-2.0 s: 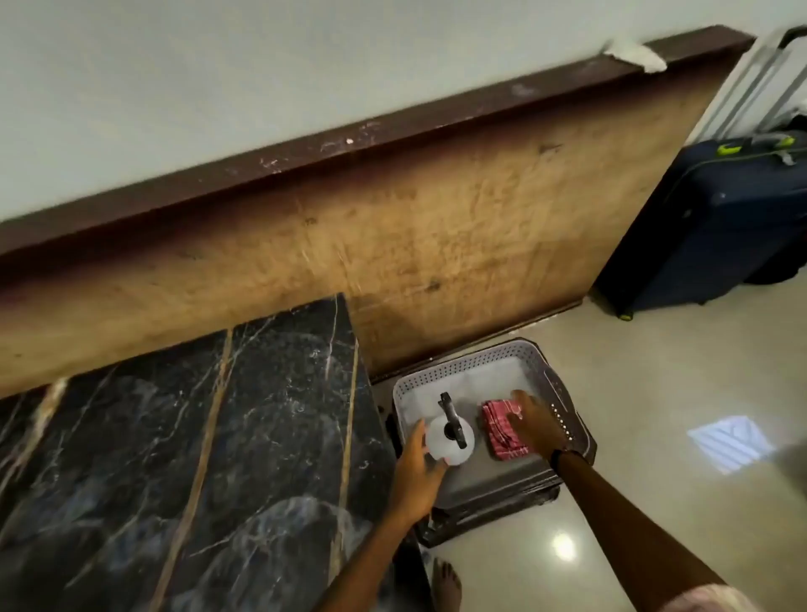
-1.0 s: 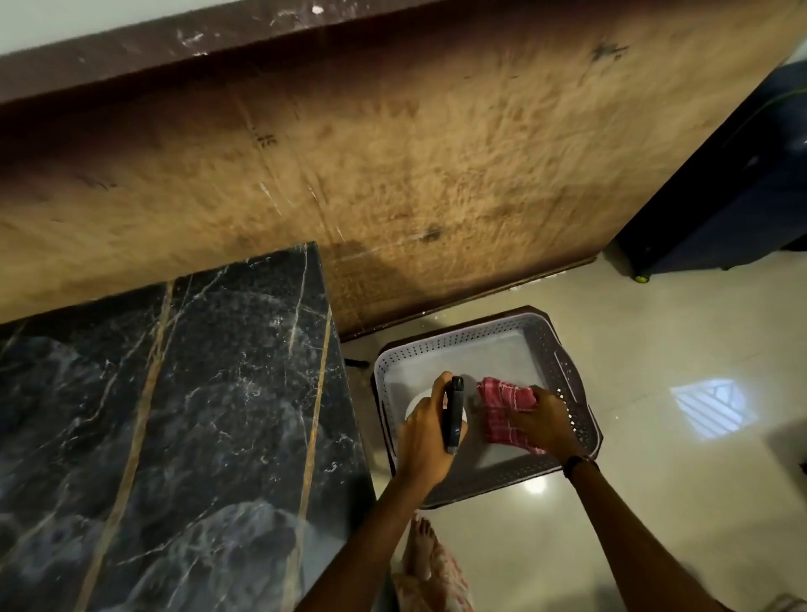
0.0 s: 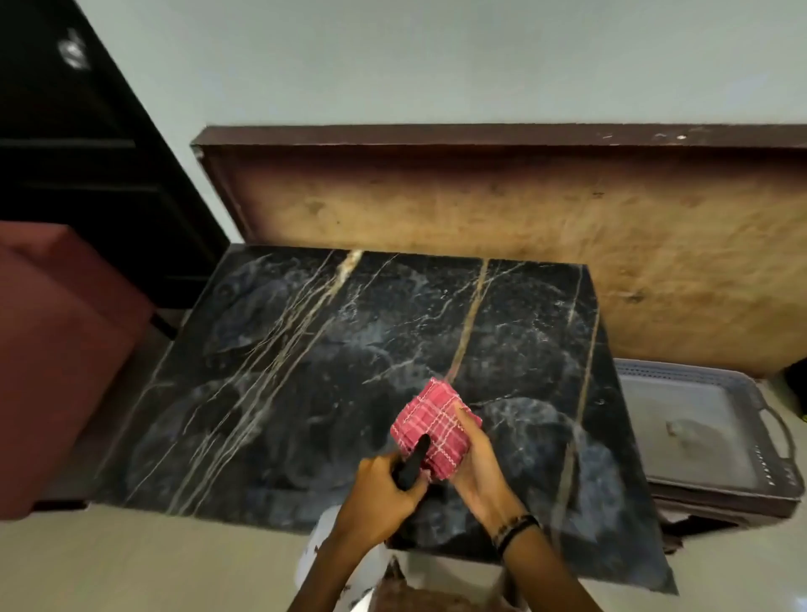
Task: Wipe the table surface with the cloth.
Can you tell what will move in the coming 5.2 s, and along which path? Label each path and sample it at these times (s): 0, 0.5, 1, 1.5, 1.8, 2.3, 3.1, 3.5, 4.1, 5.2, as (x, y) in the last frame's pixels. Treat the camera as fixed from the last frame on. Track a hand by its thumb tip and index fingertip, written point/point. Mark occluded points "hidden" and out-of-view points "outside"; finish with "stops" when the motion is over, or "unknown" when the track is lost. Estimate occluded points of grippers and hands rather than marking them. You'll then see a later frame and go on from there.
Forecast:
white spray bottle with black trigger: (351, 553) (286, 604) (276, 567) (176, 543) (88, 539) outside outside outside (4, 496) (61, 416)
red checked cloth: (435, 427) (355, 452) (332, 431) (265, 417) (220, 425) (197, 460) (145, 438) (181, 409) (187, 428) (193, 330)
left hand: (428, 472)/(416, 484) (369, 502)/(357, 513) (336, 454)/(330, 452) (272, 450)/(273, 426) (185, 457)/(178, 458) (50, 453)/(52, 458) (28, 465)/(28, 468) (28, 455)/(35, 461) (56, 418)/(65, 428) (99, 351)/(115, 367)
right hand: (454, 407)/(434, 405) (383, 419)/(359, 429) (358, 393)/(325, 414) (295, 382)/(264, 401) (231, 395)/(229, 402) (156, 517)/(184, 469) (123, 481)/(131, 453) (165, 448)/(170, 414) (178, 470)/(171, 438) (171, 360)/(183, 336)

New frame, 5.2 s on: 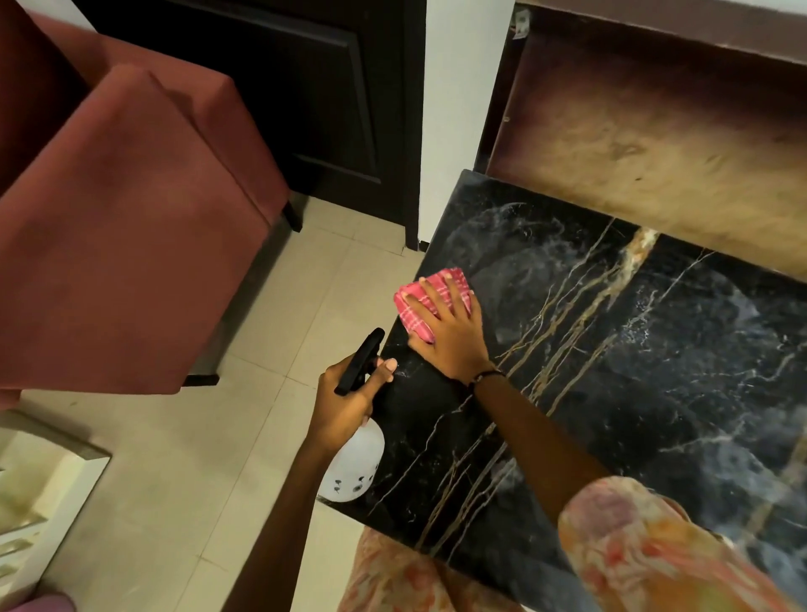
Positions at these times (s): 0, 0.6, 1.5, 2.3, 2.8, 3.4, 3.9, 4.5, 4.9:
white spray bottle with black trigger: (356, 449) (375, 399) (417, 344) (453, 310) (461, 304) (461, 311) (465, 316) (545, 348) (566, 375)
red checked cloth: (434, 303) (474, 310) (482, 231) (525, 200) (564, 249) (567, 282) (630, 233) (707, 255) (709, 339)
left hand: (391, 359)/(387, 368) (413, 317)/(409, 329) (459, 268)/(450, 282) (495, 240)/(488, 253) (505, 241)/(502, 250) (507, 254)/(503, 256) (502, 265)/(513, 261) (584, 297)/(599, 293) (603, 321)/(614, 317)
right hand: (409, 340)/(414, 303) (452, 343)/(454, 302) (457, 261)/(464, 228) (495, 223)/(505, 196) (536, 279)/(546, 239) (537, 308)/(546, 272) (595, 244)/(608, 217) (668, 268)/(679, 239) (675, 364)/(679, 329)

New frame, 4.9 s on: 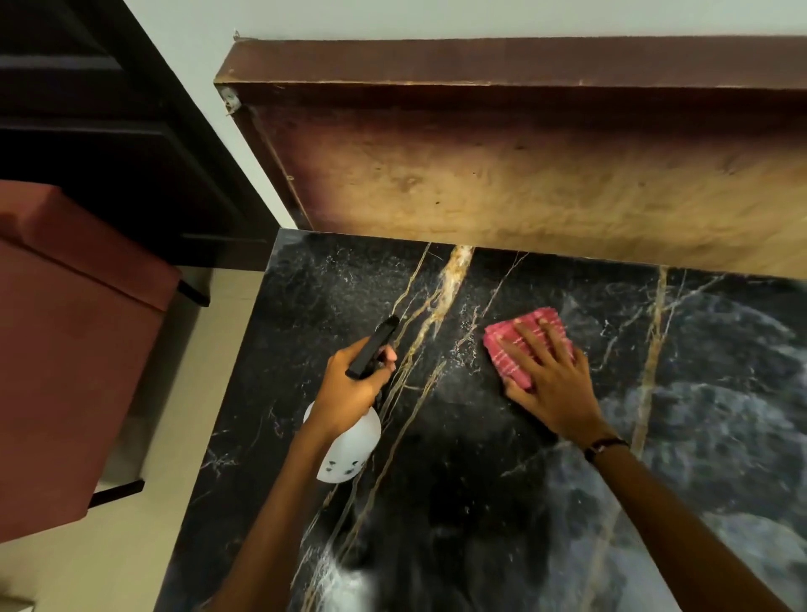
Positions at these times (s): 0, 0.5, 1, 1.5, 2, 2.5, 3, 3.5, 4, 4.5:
white spray bottle with black trigger: (352, 437) (339, 495) (329, 527) (312, 543) (297, 595) outside outside outside outside outside
red checked cloth: (528, 346) (461, 359) (453, 331) (449, 389) (364, 443) (382, 398) (440, 452) (379, 578) (340, 556) outside
left hand: (386, 367)/(395, 360) (378, 414)/(389, 406) (369, 440)/(376, 433) (351, 456)/(359, 445) (333, 499)/(339, 494) (326, 529)/(331, 523) (319, 579)/(331, 570) outside outside outside
right hand: (502, 381)/(504, 340) (435, 399)/(437, 355) (421, 368)/(432, 331) (436, 436)/(428, 386) (351, 503)/(336, 461) (351, 445)/(356, 396) (420, 505)/(415, 448) outside/(355, 592) outside/(318, 556) outside

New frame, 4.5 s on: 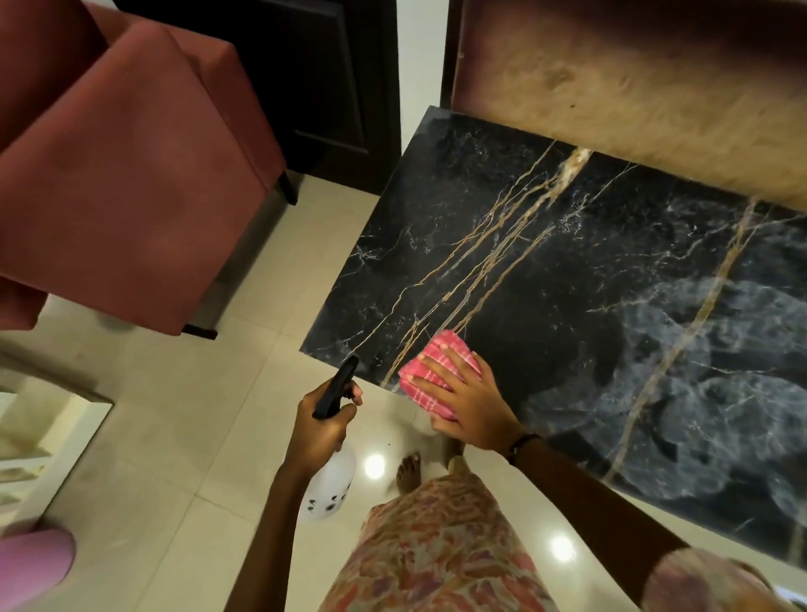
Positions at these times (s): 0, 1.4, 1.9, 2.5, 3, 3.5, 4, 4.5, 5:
white spray bottle with black trigger: (328, 476) (421, 467) (500, 456) (554, 424) (577, 394) (578, 334) (585, 288) (591, 252) (590, 236)
red checked cloth: (440, 374) (585, 451) (564, 407) (613, 342) (675, 338) (633, 326) (623, 244) (673, 221) (660, 224)
left hand: (346, 409)/(357, 399) (473, 406)/(485, 405) (547, 402)/(560, 401) (597, 371)/(601, 368) (612, 341)/(625, 337) (612, 293)/(626, 289) (621, 250)/(634, 245) (624, 217)/(642, 210) (622, 202)/(639, 195)
right hand: (431, 423)/(421, 387) (557, 487)/(562, 438) (544, 451)/(535, 411) (588, 376)/(583, 342) (652, 374)/(647, 334) (619, 363)/(610, 321) (596, 268)/(599, 244) (643, 241)/(649, 218) (634, 249)/(638, 216)

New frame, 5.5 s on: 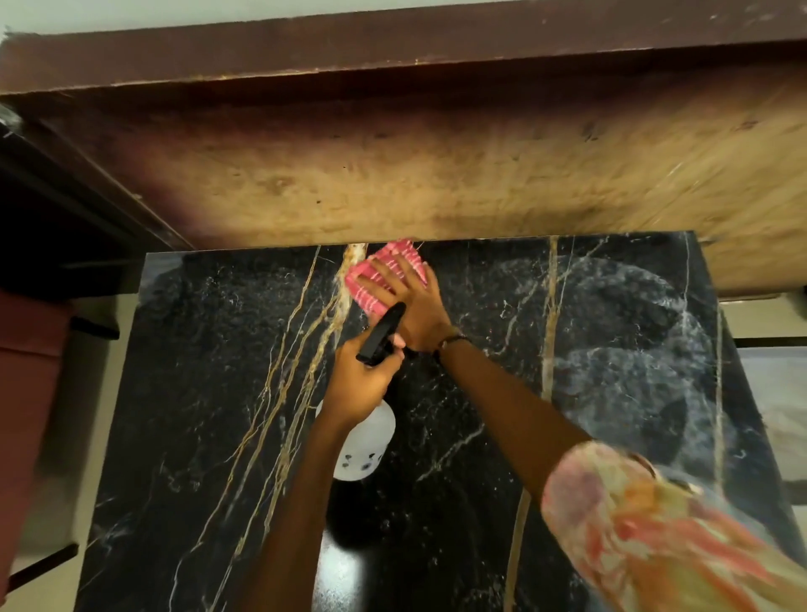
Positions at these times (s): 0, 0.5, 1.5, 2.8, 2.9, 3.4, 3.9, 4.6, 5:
white spray bottle with black trigger: (363, 432) (398, 426) (517, 430) (610, 505) (616, 514) (639, 552) (618, 598) outside outside
red checked cloth: (386, 278) (498, 247) (578, 305) (712, 341) (725, 321) (726, 396) (643, 384) (579, 396) (630, 364)
left hand: (396, 349)/(406, 346) (430, 347)/(442, 343) (537, 354)/(553, 350) (622, 420)/(641, 420) (629, 427)/(649, 427) (652, 460)/(673, 459) (628, 499)/(649, 497) (577, 522)/(592, 519) (574, 529)/(592, 529)
right hand: (375, 320)/(366, 285) (466, 277)/(473, 239) (562, 345)/(554, 301) (685, 377)/(683, 330) (696, 351)/(696, 308) (704, 435)/(697, 385) (623, 425)/(613, 375) (571, 445)/(552, 395) (605, 403)/(596, 353)

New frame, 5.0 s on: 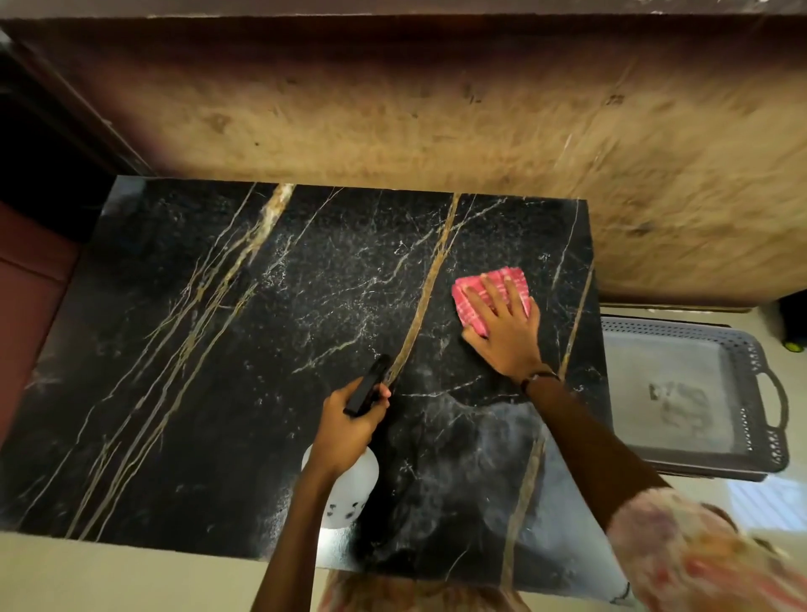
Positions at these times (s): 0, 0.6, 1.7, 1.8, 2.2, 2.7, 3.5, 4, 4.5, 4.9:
white spray bottle with black trigger: (347, 477) (352, 511) (390, 542) (384, 545) (369, 575) outside outside outside outside outside
red checked cloth: (490, 300) (502, 355) (557, 437) (592, 432) (515, 430) (544, 435) (412, 438) (431, 456) (380, 534) (503, 544)
left hand: (382, 402)/(391, 399) (386, 427)/(395, 422) (437, 463)/(447, 463) (432, 465)/(442, 465) (424, 496)/(437, 494) (400, 536)/(411, 532) (345, 567)/(355, 568) (315, 576)/(324, 578) (299, 607)/(308, 609) (337, 597)/(348, 606)
right hand: (461, 329)/(468, 291) (478, 390)/(479, 346) (531, 475)/(535, 424) (561, 465)/(571, 416) (488, 468)/(493, 418) (505, 462)/(520, 414) (385, 486)/(388, 433) (402, 503)/(408, 448) (361, 597)/(357, 538) (477, 595)/(480, 533)

